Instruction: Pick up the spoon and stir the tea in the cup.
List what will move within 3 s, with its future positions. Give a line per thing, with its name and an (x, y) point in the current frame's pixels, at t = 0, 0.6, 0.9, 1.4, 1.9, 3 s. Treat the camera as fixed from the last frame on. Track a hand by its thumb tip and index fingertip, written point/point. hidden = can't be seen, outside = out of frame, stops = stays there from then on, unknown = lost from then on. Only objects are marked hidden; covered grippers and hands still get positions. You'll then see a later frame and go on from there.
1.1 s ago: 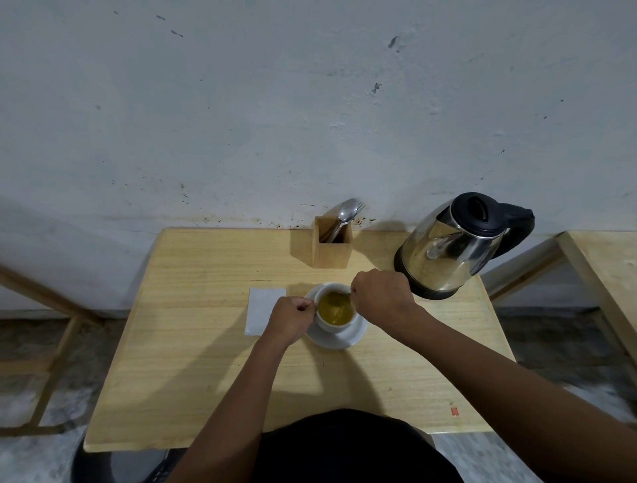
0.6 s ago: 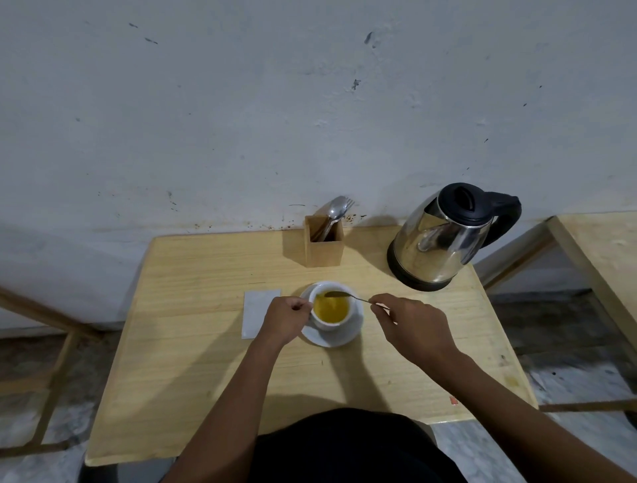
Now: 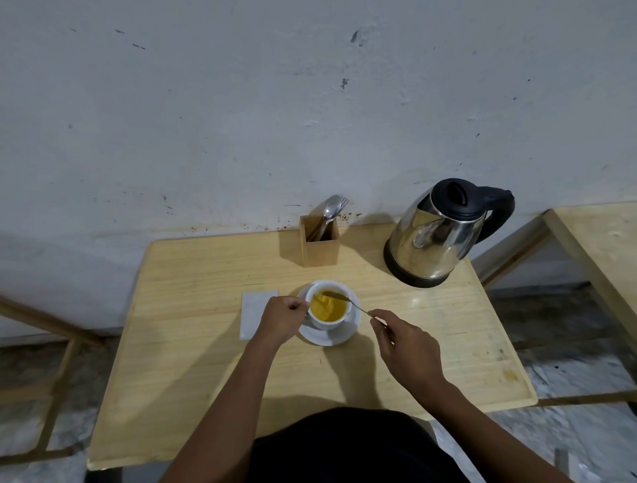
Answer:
metal spoon: (355, 306) (356, 305) (356, 304) (381, 294) (378, 299) (378, 301)
right hand: (376, 322)/(371, 313) (374, 321)/(369, 313) (375, 319)/(370, 312) (405, 317)/(393, 315) (388, 318)/(385, 323) (388, 326)/(384, 313)

